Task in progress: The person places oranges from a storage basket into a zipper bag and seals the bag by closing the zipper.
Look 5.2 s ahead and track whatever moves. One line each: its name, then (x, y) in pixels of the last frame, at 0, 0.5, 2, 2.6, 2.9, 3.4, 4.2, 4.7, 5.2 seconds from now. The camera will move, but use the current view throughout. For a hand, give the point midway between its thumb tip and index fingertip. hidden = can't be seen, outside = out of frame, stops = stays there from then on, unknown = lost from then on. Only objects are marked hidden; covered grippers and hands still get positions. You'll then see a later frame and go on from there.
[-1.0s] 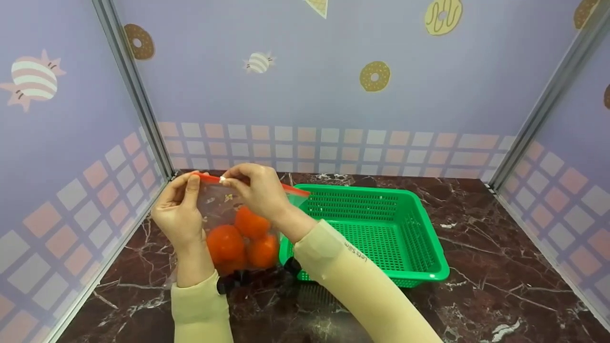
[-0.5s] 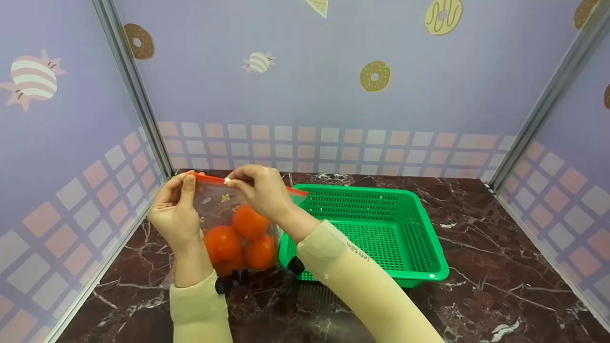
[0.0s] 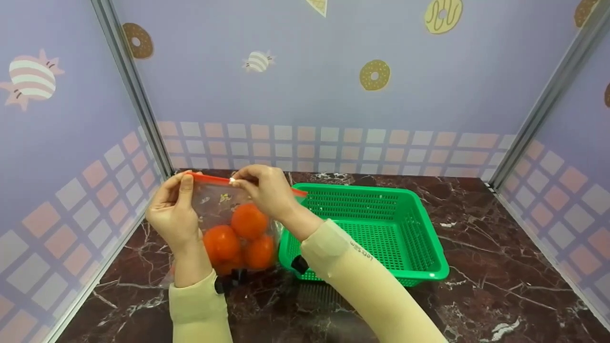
left hand: (187, 168) (186, 168) (180, 170) (178, 169) (175, 169) (171, 171) (168, 172) (172, 171) (199, 169)
right hand: (229, 178) (236, 179) (259, 183) (268, 184) (272, 184) (280, 185) (289, 185) (279, 186) (247, 220)

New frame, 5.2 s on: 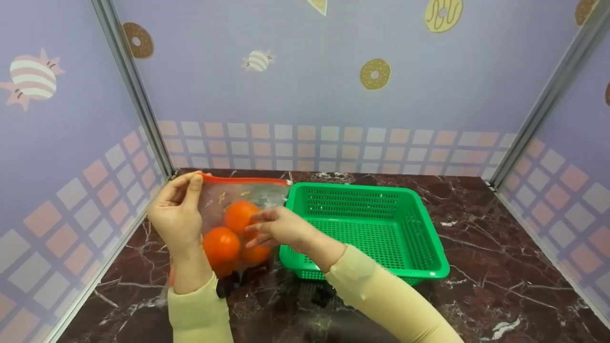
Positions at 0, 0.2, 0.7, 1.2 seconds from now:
left hand: (200, 168) (228, 177) (258, 180) unknown

